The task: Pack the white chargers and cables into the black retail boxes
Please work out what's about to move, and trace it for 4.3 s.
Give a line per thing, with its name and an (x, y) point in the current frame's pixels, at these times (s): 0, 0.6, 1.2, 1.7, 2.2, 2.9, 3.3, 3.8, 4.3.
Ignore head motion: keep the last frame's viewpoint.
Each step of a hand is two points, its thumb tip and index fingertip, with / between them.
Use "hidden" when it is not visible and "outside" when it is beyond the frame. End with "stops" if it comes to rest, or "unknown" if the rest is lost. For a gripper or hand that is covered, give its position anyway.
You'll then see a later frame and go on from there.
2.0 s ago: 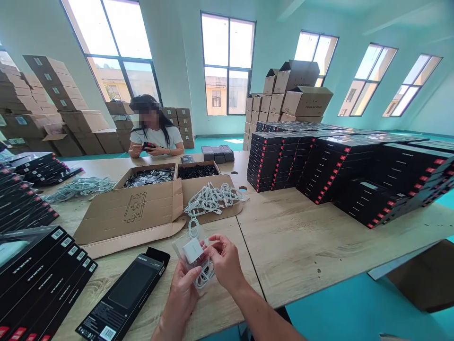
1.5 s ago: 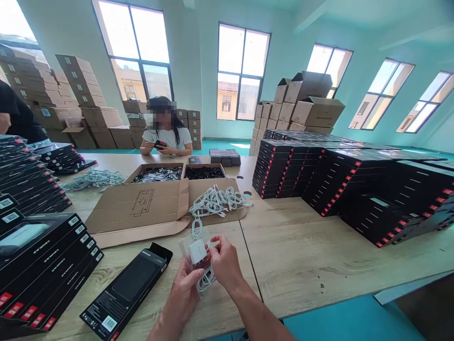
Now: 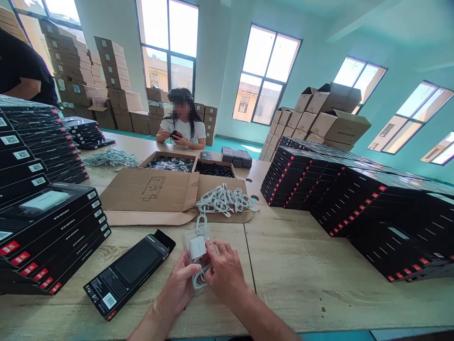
clear tray with white charger and cable: (199, 260) (201, 262) (203, 268) (201, 271) (212, 276) (216, 224) (221, 231) (223, 228) (205, 249)
black retail box: (131, 273) (131, 273) (131, 273) (131, 273) (131, 273) (184, 257) (193, 249) (214, 247) (212, 249)
left hand: (202, 267)/(204, 241) (202, 267)/(206, 242) (203, 266)/(205, 243) (214, 252)/(186, 226) (198, 246)/(181, 224) (185, 263)/(187, 226) (196, 257)/(198, 220) (215, 256)/(197, 219) (195, 242)/(185, 221)
right hand: (212, 270)/(204, 241) (214, 262)/(204, 243) (216, 262)/(217, 237) (215, 267)/(217, 244) (227, 257)/(223, 239) (234, 230)/(240, 216) (238, 236)/(241, 217) (223, 245)/(220, 233) (227, 218)/(223, 215)

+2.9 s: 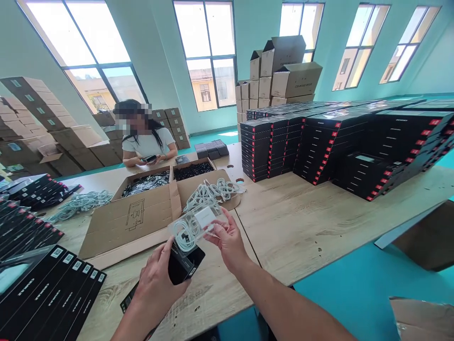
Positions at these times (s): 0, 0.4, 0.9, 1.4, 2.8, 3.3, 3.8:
clear tray with white charger and cable: (197, 225) (202, 230) (199, 227) (193, 252) (196, 260) (197, 236) (118, 262)
black retail box: (174, 270) (177, 260) (196, 248) (189, 253) (195, 260) (192, 250) (100, 292)
left hand: (183, 272)/(174, 239) (191, 262)/(180, 230) (208, 254)/(178, 229) (183, 250)/(167, 236) (179, 261)/(185, 249) (205, 277)/(179, 259) (116, 319)/(80, 315)
right hand: (214, 223)/(221, 207) (218, 228)/(220, 209) (203, 243)/(199, 233) (202, 217)/(199, 215) (204, 250)/(196, 245) (214, 217)/(210, 210) (196, 240)/(192, 234)

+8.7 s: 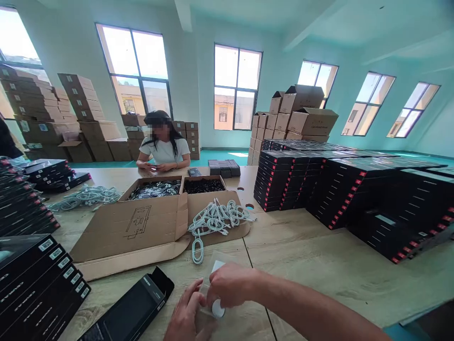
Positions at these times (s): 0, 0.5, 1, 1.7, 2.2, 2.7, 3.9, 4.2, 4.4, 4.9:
clear tray with white charger: (216, 287) (211, 291) (217, 299) stops
coiled white cable: (198, 249) (198, 249) (201, 257) (191, 273) (178, 260) (193, 279) (190, 274) (192, 280) (193, 280) (211, 282)
left hand: (204, 320)/(206, 310) (207, 320)/(207, 317) (190, 298)/(188, 292) (191, 277)/(192, 279) (175, 262)/(173, 265) (194, 278)/(198, 281) unknown

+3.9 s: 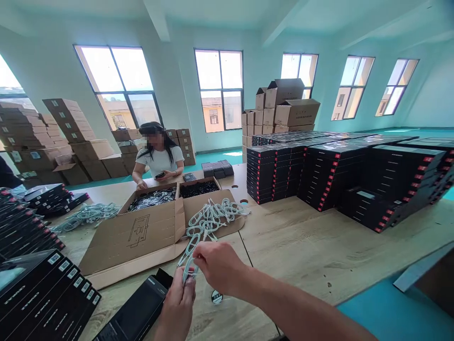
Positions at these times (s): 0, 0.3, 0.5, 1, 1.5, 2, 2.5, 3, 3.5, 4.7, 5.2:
clear tray with white charger: (217, 292) (217, 292) (217, 292) (217, 292) (217, 292) (212, 263) (201, 270) (202, 273) (202, 273) (196, 277) (196, 282)
coiled white cable: (188, 267) (190, 272) (190, 272) (207, 271) (238, 256) (224, 268) (210, 280) (211, 284) (213, 283) (207, 294) (208, 302)
right hand: (198, 262)/(195, 264) (190, 267)/(195, 273) (190, 271)/(201, 243) (206, 253)/(198, 249) (241, 221)/(239, 245) (228, 244)/(222, 243) (213, 271)/(209, 252) (213, 272)/(211, 254) (209, 276)/(207, 261) (214, 260)/(212, 248) (202, 260)/(199, 252)

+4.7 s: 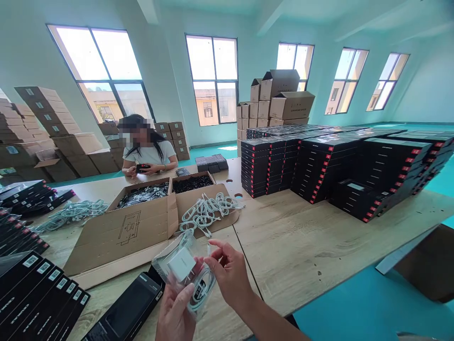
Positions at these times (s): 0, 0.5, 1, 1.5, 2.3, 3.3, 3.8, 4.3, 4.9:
black retail box: (128, 309) (128, 309) (128, 309) (128, 309) (128, 309) (128, 309) (128, 309) (162, 287) (181, 271)
clear tray with white charger: (187, 274) (187, 278) (185, 283) (185, 287) (185, 291) (179, 285) (213, 284) (193, 244) (186, 244)
coiled white cable: (199, 291) (199, 298) (194, 306) (194, 311) (198, 313) (190, 307) (212, 306) (178, 253) hidden
left hand: (192, 279)/(189, 260) (193, 286)/(187, 261) (188, 293)/(184, 266) (184, 298)/(182, 271) (189, 298)/(183, 269) (179, 292)/(178, 262) (181, 281)/(175, 266) (167, 296)/(168, 258) (191, 280)/(169, 245)
right hand: (205, 257)/(204, 245) (193, 257)/(190, 249) (195, 265)/(189, 259) (198, 290)/(189, 263) (202, 279)/(189, 263) (203, 301)/(188, 280) (221, 247)/(218, 246) (214, 242)/(218, 225) (206, 238)/(200, 222)

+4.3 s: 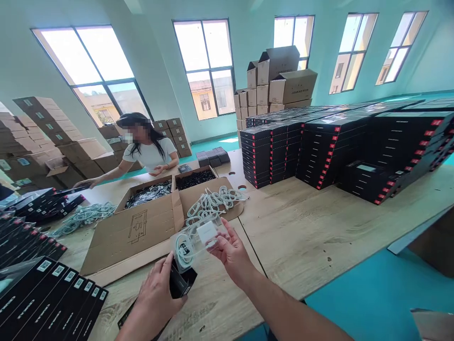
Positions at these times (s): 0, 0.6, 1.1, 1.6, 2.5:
black retail box: (172, 282) (187, 267) (185, 274) (197, 273) (197, 286)
clear tray with white charger: (199, 240) (189, 241) (179, 265) (196, 274) (196, 290)
left hand: (178, 290)/(175, 254) (199, 274)/(174, 243) (201, 277)/(157, 267) (183, 275)/(175, 265) (177, 287)/(183, 281)
right hand: (218, 237)/(222, 219) (209, 235)/(202, 218) (191, 246)/(178, 248) (203, 260)/(204, 251) (205, 279)/(197, 274)

